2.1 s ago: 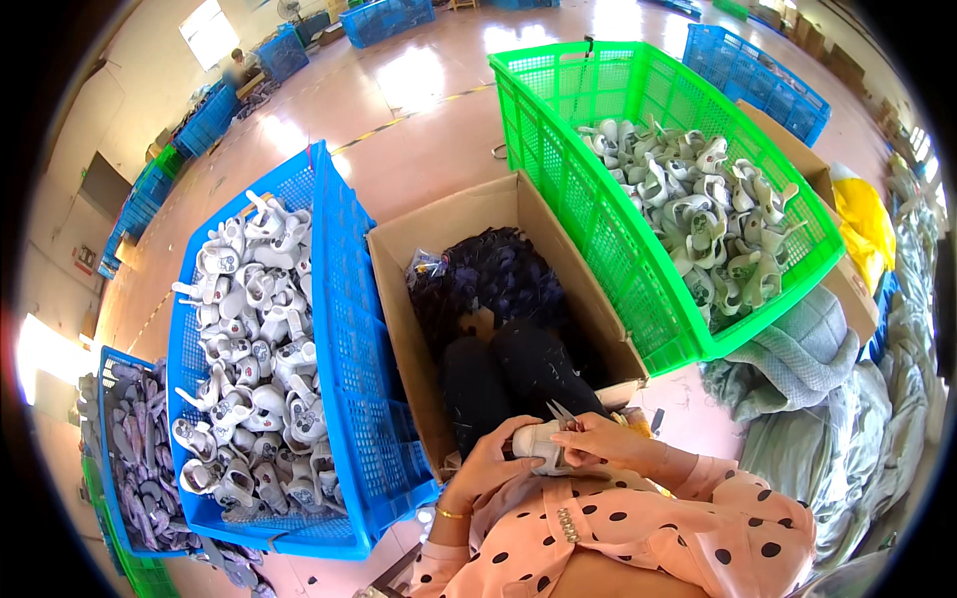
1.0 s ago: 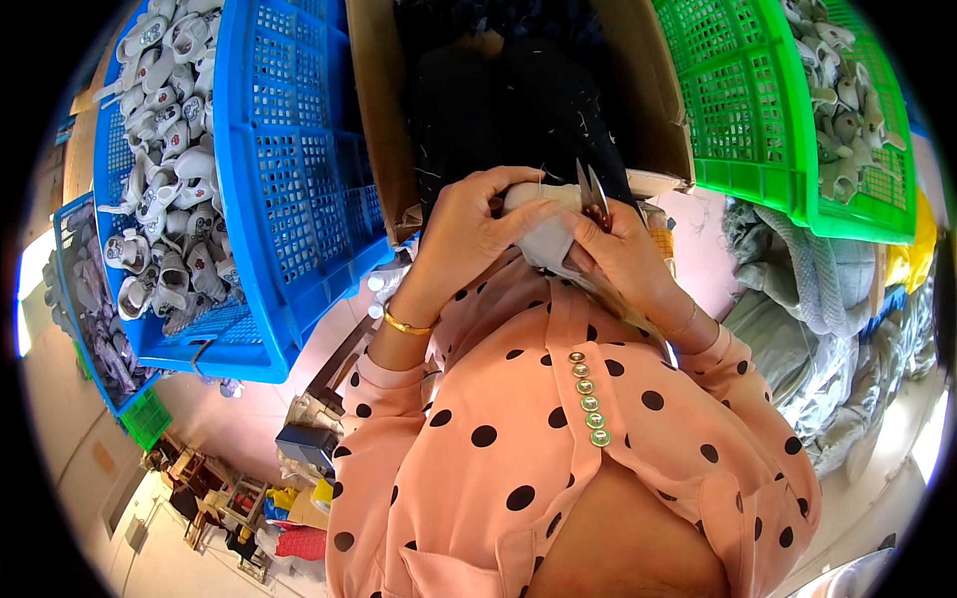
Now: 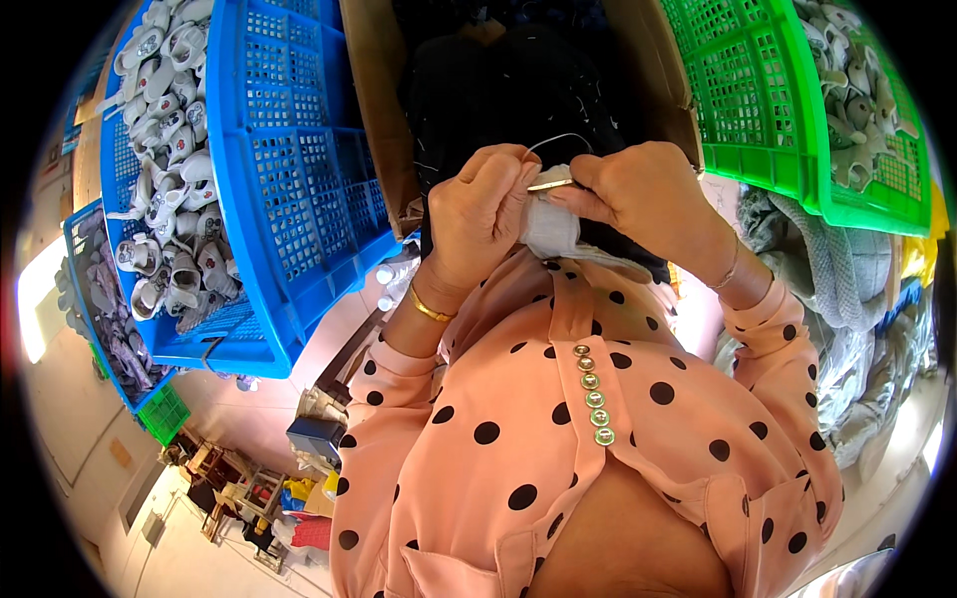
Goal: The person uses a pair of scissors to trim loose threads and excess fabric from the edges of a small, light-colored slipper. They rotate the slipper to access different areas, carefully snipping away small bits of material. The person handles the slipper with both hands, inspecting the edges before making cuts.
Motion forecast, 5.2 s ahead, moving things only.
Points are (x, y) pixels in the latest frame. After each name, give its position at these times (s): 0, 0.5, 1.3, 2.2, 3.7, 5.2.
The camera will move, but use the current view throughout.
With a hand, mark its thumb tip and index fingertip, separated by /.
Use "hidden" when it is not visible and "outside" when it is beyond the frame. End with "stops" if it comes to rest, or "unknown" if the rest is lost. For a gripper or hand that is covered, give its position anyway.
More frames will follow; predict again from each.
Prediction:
small light gray slipper: (550, 221) (565, 207) (578, 221) (582, 215) (573, 217) (557, 230)
small metal thread scissors: (556, 178) (598, 141) (609, 161) (612, 156) hidden (595, 222)
left hand: (530, 164)/(522, 171) (561, 248)/(558, 177) (533, 165)/(543, 184) (557, 196)/(556, 192) (560, 165)/(541, 206) (545, 269)/(544, 255)
right hand: (553, 203)/(596, 189) (572, 176)/(587, 141) (590, 190)/(600, 168) (593, 183)/(602, 166) (581, 200)/(596, 174) (588, 243)/(630, 215)

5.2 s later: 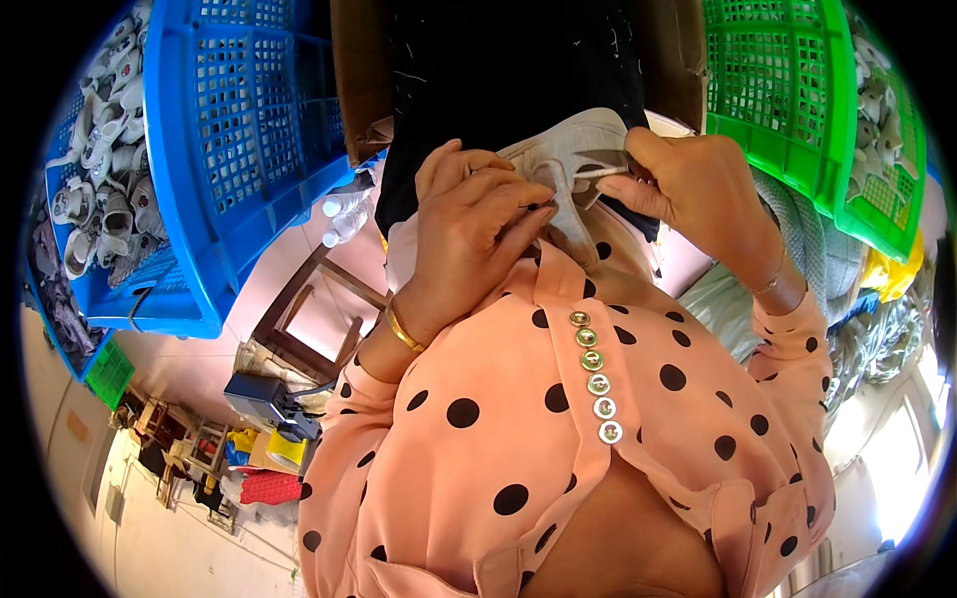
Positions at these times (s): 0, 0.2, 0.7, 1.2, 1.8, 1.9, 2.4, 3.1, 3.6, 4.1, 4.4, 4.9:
small light gray slipper: (562, 167) (565, 168) (568, 163) (588, 168) (589, 156) (574, 165) (565, 174) (578, 182) (576, 208) (566, 191) stops
small metal thread scissors: (610, 166) (607, 181) (583, 189) (610, 235) (680, 23) (655, 5) (650, 60) (656, 56) (622, 65) (647, 64) (639, 60) (674, 36)
left hand: (541, 212)/(543, 195) (541, 205)/(541, 195) (542, 203)/(539, 197) (536, 204)/(582, 183) (586, 117)/(576, 87) (564, 92)/(574, 78) (538, 75)/(558, 58) (552, 84)/(570, 63) (568, 114)/(584, 103) (528, 83)/(554, 72) (533, 88)/(553, 68) (533, 92)/(557, 94)
right hand: (601, 189)/(648, 167) (600, 205)/(649, 177) (599, 207)/(641, 192) (582, 266)/(597, 232) (613, 36)/(613, 44) (603, 29)/(614, 27) (620, 96)/(713, 92) (635, 84)/(733, 105) (583, 89)/(675, 94) (614, 95)/(710, 102) (616, 90)/(715, 103) (647, 63)/(701, 90)

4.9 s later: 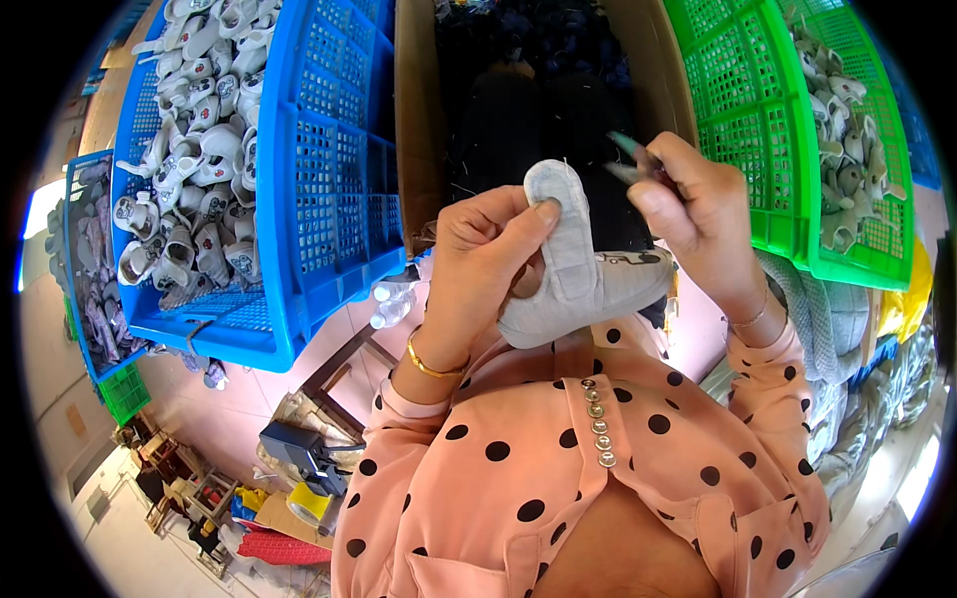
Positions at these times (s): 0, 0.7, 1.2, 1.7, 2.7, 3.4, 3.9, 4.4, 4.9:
small metal thread scissors: (636, 161) (623, 189) (625, 194) (618, 193) (625, 201) (631, 200) (627, 202) (628, 200) (649, 142)
left hand: (551, 210)/(567, 210) (556, 219)/(569, 199) (548, 210)/(561, 191) (553, 213)/(567, 198) (552, 212)/(564, 198) (547, 213)/(560, 200) (553, 218)/(567, 204) (558, 219)/(567, 204) (552, 221)/(563, 221)
right hand: (616, 186)/(660, 194) (612, 212)/(672, 206) (622, 217)/(677, 207) (608, 213)/(666, 209) (625, 225)/(681, 216) (626, 224)/(685, 213) (633, 226)/(686, 216) (626, 227)/(680, 209) (622, 156)/(640, 123)

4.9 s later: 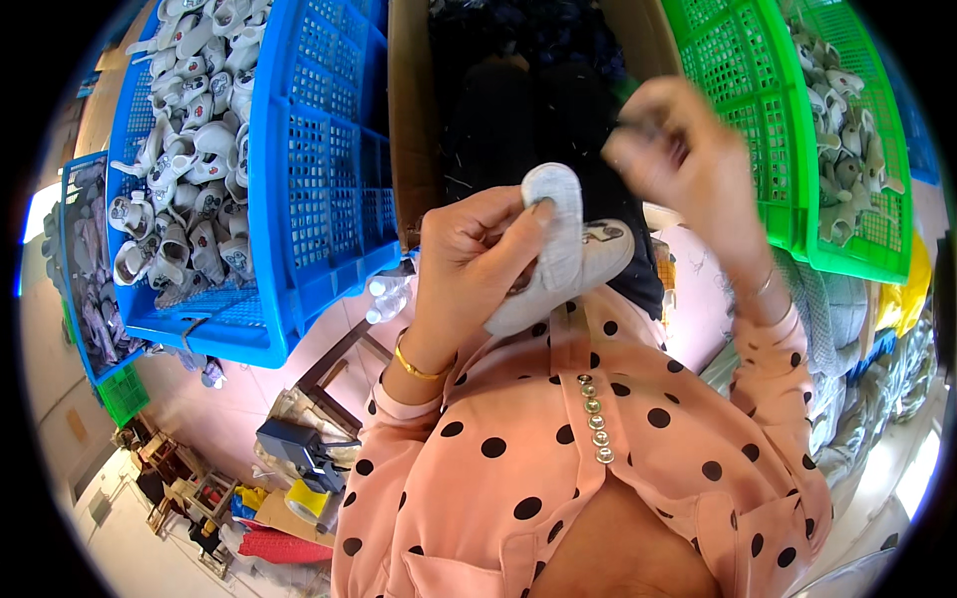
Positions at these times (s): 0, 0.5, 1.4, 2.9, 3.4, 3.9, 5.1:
small light gray slipper: (561, 269) (526, 179) (568, 260) (563, 251) (562, 253) (563, 253) (550, 252)
small metal thread scissors: (646, 130) (596, 170) (606, 166) (583, 185) (588, 195) (576, 194) (596, 186)
left hand: (547, 210)/(558, 210) (571, 215)/(576, 186) (554, 200)/(555, 192) (547, 189)/(545, 188) (542, 190)/(540, 188) (536, 191)/(537, 188) (526, 182)/(534, 185)
right hand: (618, 144)/(636, 111) (567, 196)/(599, 183) (584, 178)/(581, 187) (583, 197)/(626, 186) (584, 209)/(626, 196) (577, 207)/(616, 194) (583, 208)/(636, 191)

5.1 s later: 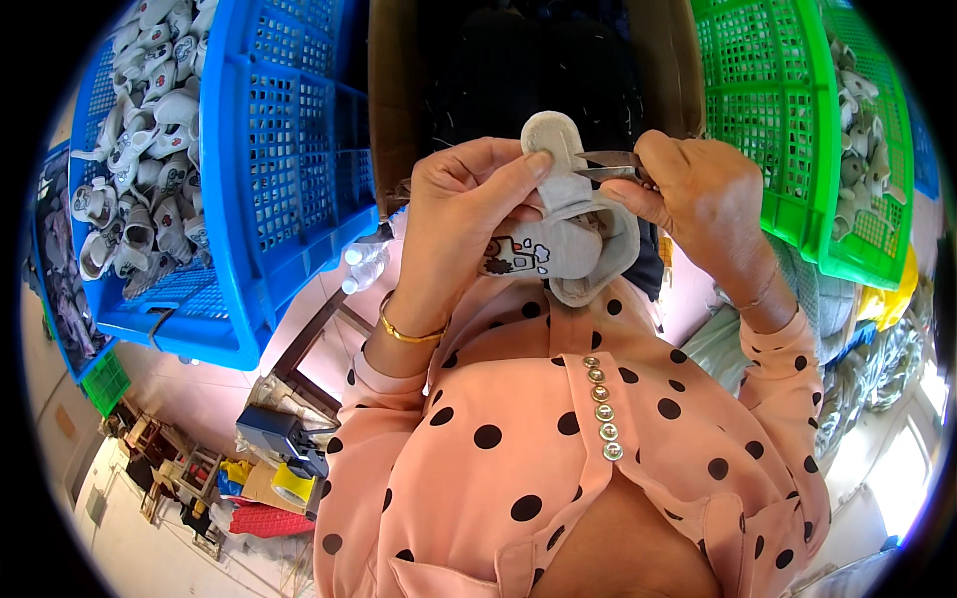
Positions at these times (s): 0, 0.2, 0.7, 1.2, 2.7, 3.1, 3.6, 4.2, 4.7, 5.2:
small light gray slipper: (562, 239) (566, 244) (571, 255) (564, 240) (560, 273) (561, 271) (559, 266) (558, 253) stops
small metal thread scissors: (618, 166) (613, 164) (612, 154) (635, 92) (595, 128) (591, 202) (606, 195) (594, 185) stops
left hand: (539, 156)/(545, 158) (541, 160)/(546, 163) (542, 161)/(549, 165) (547, 169)/(553, 164) (549, 191)/(554, 195) (543, 186)/(557, 194) (552, 230)/(558, 219) (541, 197)/(554, 185) (543, 201)/(554, 192) (547, 205)/(558, 196)
right hand: (601, 189)/(662, 176) (603, 188)/(659, 174) (609, 180)/(648, 168) (615, 123)/(643, 103) (603, 151)/(613, 141) (571, 223)/(588, 215) (572, 210)/(578, 215) (573, 223)/(623, 188) (592, 201)/(638, 185) (581, 199)/(636, 177)

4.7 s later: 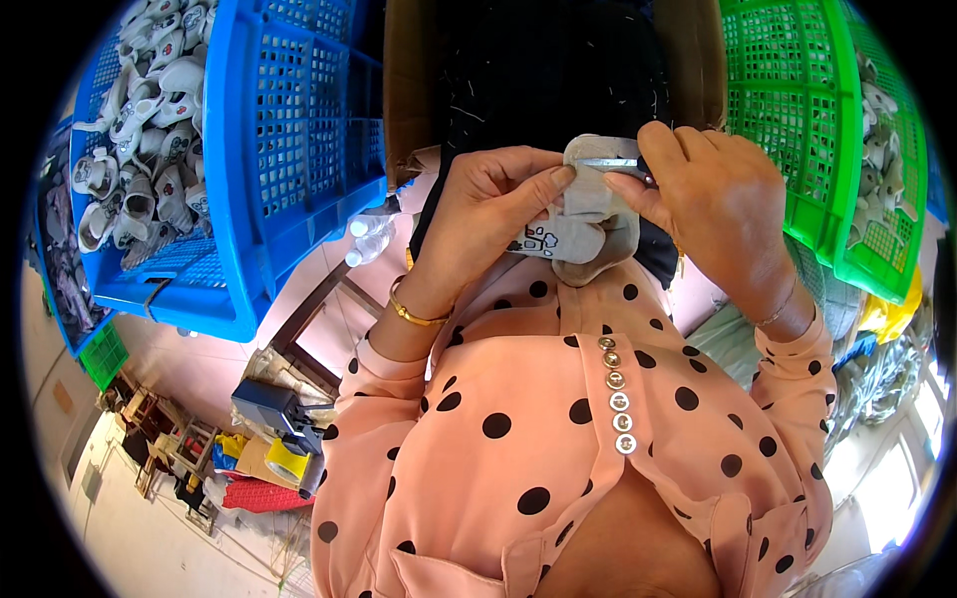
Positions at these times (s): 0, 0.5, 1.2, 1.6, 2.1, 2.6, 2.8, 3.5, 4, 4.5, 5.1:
small light gray slipper: (580, 230) (578, 233) (574, 226) (565, 222) (569, 224) (570, 225) (569, 222) (572, 209) (555, 243) (561, 269) (563, 273)
small metal thread scissors: (616, 164) (617, 161) (598, 150) (618, 115) (604, 148) (602, 154) (622, 108) (628, 98) (616, 170) (592, 212) (591, 218)
left hand: (567, 176)/(577, 168) (571, 180)/(581, 173) (569, 167)/(581, 168) (553, 154)/(566, 158) (561, 161)/(574, 162) (561, 168)/(571, 163) (559, 160)/(570, 154) (562, 179)/(564, 163) (555, 169)/(554, 179) (555, 194)/(559, 204) (555, 198)/(562, 210)
right hand: (618, 179)/(666, 167) (606, 177)/(664, 159) (586, 164)/(619, 165) (603, 137)/(651, 136) (597, 171)/(653, 157) (594, 174)/(647, 164) (614, 132)/(639, 141) (604, 110)/(599, 136) (602, 194)/(638, 175) (590, 231)/(642, 217) (589, 236)/(633, 222)

